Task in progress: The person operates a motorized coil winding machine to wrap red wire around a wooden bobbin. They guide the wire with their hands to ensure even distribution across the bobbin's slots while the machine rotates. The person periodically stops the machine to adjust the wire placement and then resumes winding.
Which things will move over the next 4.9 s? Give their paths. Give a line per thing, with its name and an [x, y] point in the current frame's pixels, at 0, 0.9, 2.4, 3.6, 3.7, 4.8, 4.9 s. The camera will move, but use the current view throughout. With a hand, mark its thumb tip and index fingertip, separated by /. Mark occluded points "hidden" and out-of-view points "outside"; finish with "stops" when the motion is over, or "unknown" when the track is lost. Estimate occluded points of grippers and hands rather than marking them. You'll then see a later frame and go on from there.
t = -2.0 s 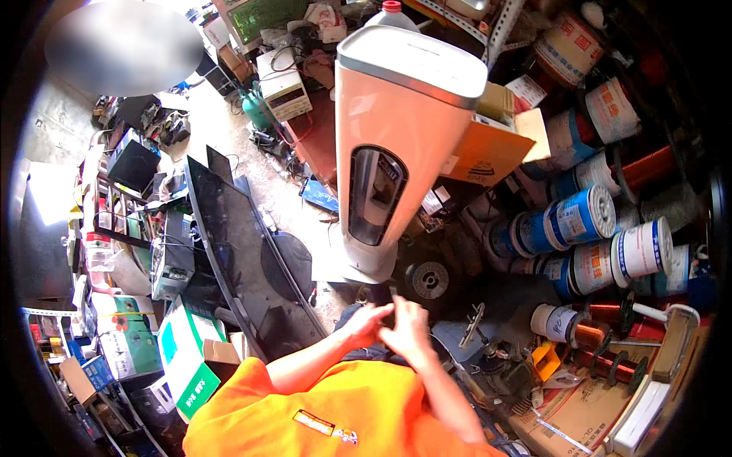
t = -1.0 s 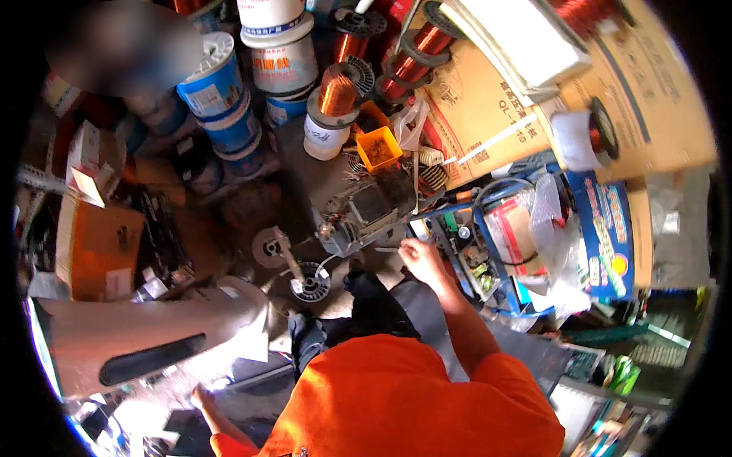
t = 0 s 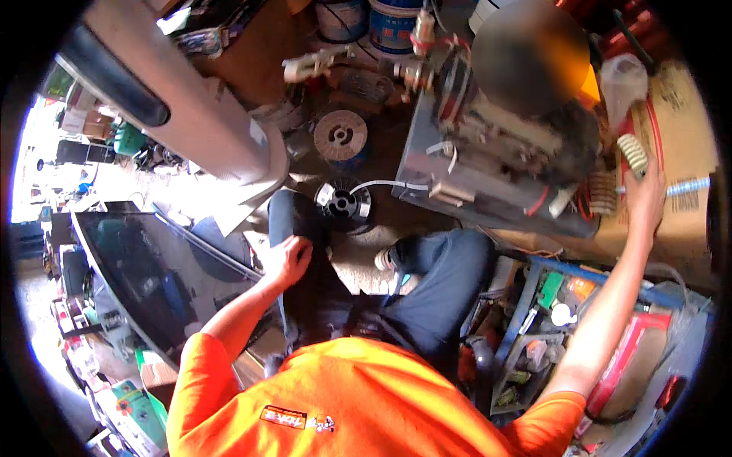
cream ribbed winding form block: [633, 154] [593, 310] [462, 308] [449, 294] [446, 291] [393, 290] [375, 287]
cream ribbed winding form block: [603, 192] [603, 192] [603, 192] [601, 193] [597, 182] [473, 232] [460, 219]
off-white slotted bar with bolts: [563, 200] [563, 200] [477, 192] [412, 208] [408, 204] [428, 211] [414, 200]
left hand: [307, 252]/[304, 248] [452, 314]/[466, 290] [460, 235]/[456, 216] [421, 300]/[426, 216] [420, 299]/[423, 211] [407, 289]/[411, 199] [399, 287]/[403, 192]
right hand: [631, 171]/[646, 151] [578, 279]/[575, 263] [471, 297]/[464, 269] [576, 204]/[596, 201] [593, 194]/[619, 194] [469, 272]/[498, 208] [457, 267]/[490, 195]

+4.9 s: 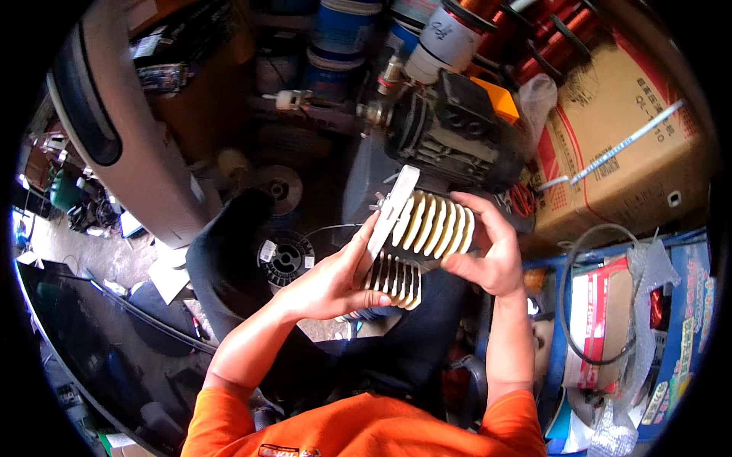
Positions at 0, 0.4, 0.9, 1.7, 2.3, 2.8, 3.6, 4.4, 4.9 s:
cream ribbed winding form block: [395, 280] [281, 247] [249, 128] [256, 134] [272, 126] [293, 133] stops
cream ribbed winding form block: [433, 225] [255, 142] [258, 72] [275, 70] [301, 70] [319, 67] stops
off-white slotted bar with bolts: [387, 219] [221, 183] [227, 104] [240, 101] [262, 90] [278, 90] stops
off-white slotted winder arm: [307, 104] [303, 104] [300, 103] [304, 105] [316, 115] [336, 109] stops
left hand: [389, 303]/[374, 215] [247, 263]/[241, 175] [231, 109]/[240, 100] [236, 113]/[252, 99] [260, 104]/[265, 88] [283, 112]/[287, 87] [279, 117]/[277, 89] [284, 121]/[280, 90] [288, 120]/[282, 92]
right hand: [446, 262]/[456, 198] [337, 157]/[357, 98] [289, 142]/[287, 137] [295, 143]/[293, 140] [340, 267]/[342, 245] [366, 342]/[368, 340] [355, 335]/[357, 335] stops

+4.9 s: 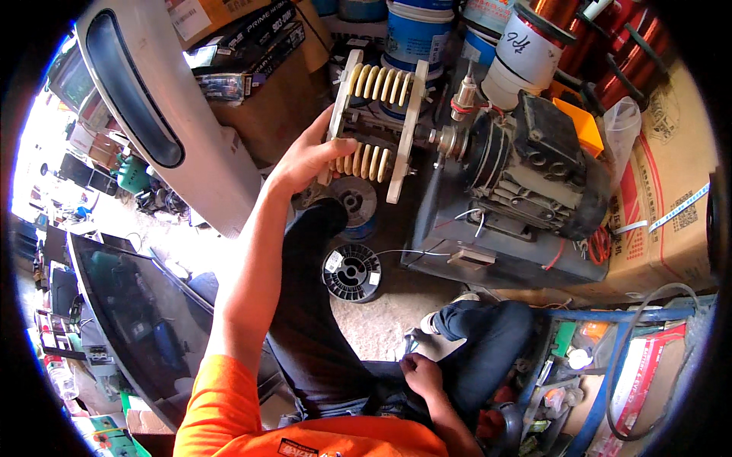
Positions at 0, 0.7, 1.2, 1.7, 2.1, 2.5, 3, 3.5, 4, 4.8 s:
cream ribbed winding form block: [361, 160] [377, 159] stops
off-white slotted bar with bolts: [340, 112] [351, 111] [350, 113] [349, 113] [353, 113] stops
left hand: [352, 143]/[349, 108] [366, 143]/[359, 103] [367, 143]/[359, 100] [368, 148]/[357, 97] [370, 153]/[361, 101] [371, 154]/[363, 106] [369, 155]/[362, 111] [369, 152]/[362, 106] [369, 151]/[360, 104] [375, 155]/[370, 130]
right hand: [402, 361]/[404, 359] [386, 55]/[406, 31] [400, 98]/[408, 79] [401, 95]/[408, 77] [403, 96]/[411, 77] [403, 96]/[409, 76] [402, 96]/[409, 76] [403, 96]/[407, 79] [399, 98]/[407, 78] [382, 80]/[394, 46]

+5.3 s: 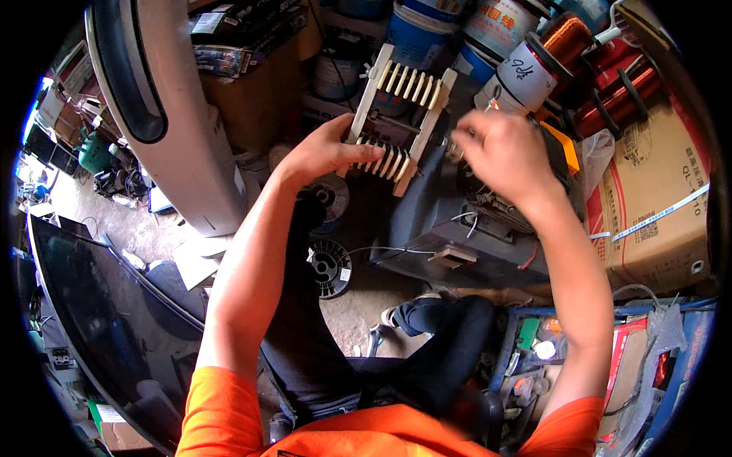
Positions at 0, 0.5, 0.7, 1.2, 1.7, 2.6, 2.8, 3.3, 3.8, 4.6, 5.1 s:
cream ribbed winding form block: [383, 160] [381, 160] [381, 162] [384, 162] [386, 160] [380, 158] [386, 156] [374, 156] [372, 159] [345, 153] [345, 150]
cream ribbed winding form block: [411, 86] [399, 80] [398, 80] [401, 80] [401, 78] [402, 90] [406, 94] [400, 93] [401, 90] [382, 81] [381, 80]
off-white slotted bar with bolts: [365, 105] [363, 103] [362, 104] [361, 108] [364, 107] [356, 115] [361, 114] [358, 109] [356, 113] [335, 110] [342, 101]
off-white slotted winder arm: [424, 133] [418, 138] [418, 139] [419, 141] [421, 139] [416, 142] [422, 141] [413, 138] [413, 138] [391, 133] [389, 126]
left hand: [381, 153]/[371, 129] [383, 154]/[368, 133] [383, 152]/[369, 134] [383, 152]/[369, 133] [386, 147]/[372, 134] [382, 130]/[366, 141] [389, 121]/[372, 137] [370, 122]/[362, 132] [354, 109]/[363, 124] [339, 109]/[348, 90] [347, 99]/[348, 93]
right hand: [462, 133]/[471, 132] [412, 104]/[420, 82] [413, 102]/[419, 80] [413, 97]/[420, 79] [415, 99]/[421, 81] [435, 80]/[438, 67] [450, 189]/[439, 184] [445, 155]/[434, 144] [441, 164]/[427, 155] [365, 284]/[373, 262] [553, 230]/[557, 232]

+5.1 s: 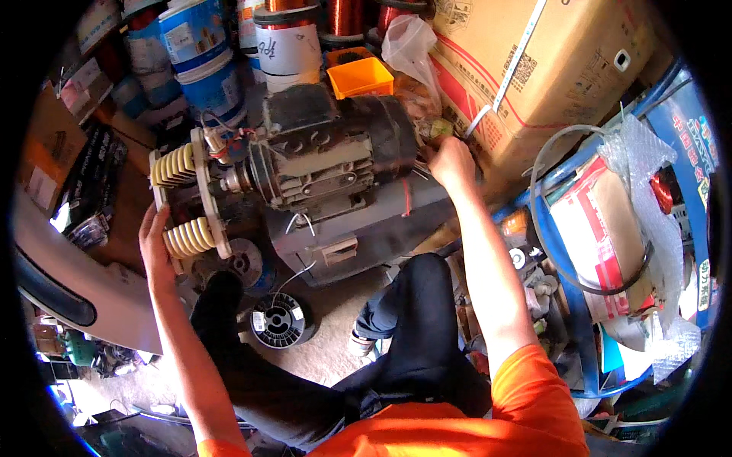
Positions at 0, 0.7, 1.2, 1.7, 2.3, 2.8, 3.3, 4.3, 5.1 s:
cream ribbed winding form block: [190, 238] [217, 223] [220, 220] [207, 224] [213, 234] [213, 233] [203, 230] [200, 232] [195, 237]
cream ribbed winding form block: [175, 166] [198, 151] [202, 149] [200, 150] [199, 149] [200, 146] [187, 159] [181, 161] [181, 163]
off-white slotted bar with bolts: [161, 206] [175, 190] [179, 186] [176, 185] [175, 182] [173, 179] [171, 207] stops
off-white slotted winder arm: [207, 192] [230, 178] [234, 176] [223, 165] [216, 148] [221, 149] [222, 188] [217, 189] [205, 192]
silver open-end wrench: hidden hidden [214, 183] [175, 222] [176, 225] [167, 216] [477, 149] hidden hidden
left hand: [160, 204]/[164, 195] [165, 199]/[183, 198] [169, 197]/[191, 199] [167, 200]/[190, 206] [169, 198]/[191, 207] [169, 203]/[187, 204] [157, 211]/[169, 208] [147, 213]/[147, 205] [249, 264]/[246, 251]
right hand: [428, 151]/[436, 148] [439, 135]/[444, 127] [227, 180]/[228, 165] [182, 227]/[185, 220] [159, 218]/[170, 214] [151, 214]/[166, 210] [488, 139]/[482, 144] [311, 228]/[326, 228] [285, 267]/[294, 267]

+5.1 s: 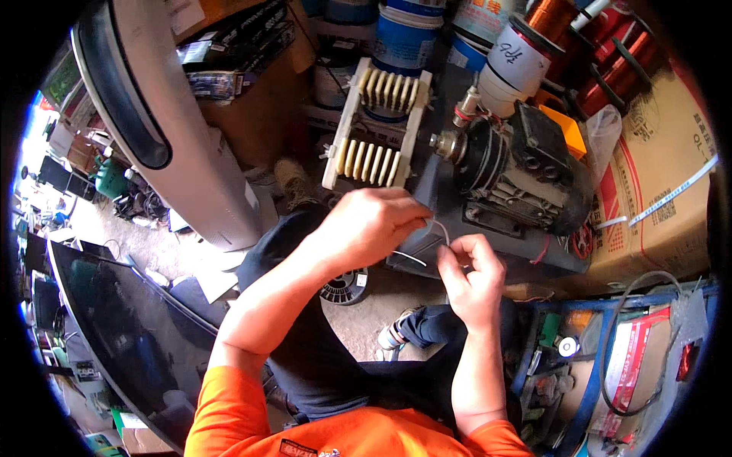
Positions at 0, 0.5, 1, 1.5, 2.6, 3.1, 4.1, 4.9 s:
thin wire with white sleeve: [409, 258] [364, 142] [348, 185] [352, 184] [355, 179] [354, 177] [347, 183] [353, 184]
left hand: [416, 226]/[421, 213] [345, 113]/[353, 106] [337, 80]/[344, 71] [333, 72]/[338, 64] [342, 76]/[344, 68] [336, 92]/[336, 84] [344, 95]/[342, 91] [338, 111]/[355, 80]
right hand: [443, 248]/[450, 252] [349, 176]/[348, 183] [341, 195]/[341, 193] [344, 189]/[343, 180] [344, 188]/[343, 191] [345, 188]/[343, 191] [346, 187]/[346, 199] [344, 190]/[341, 197]

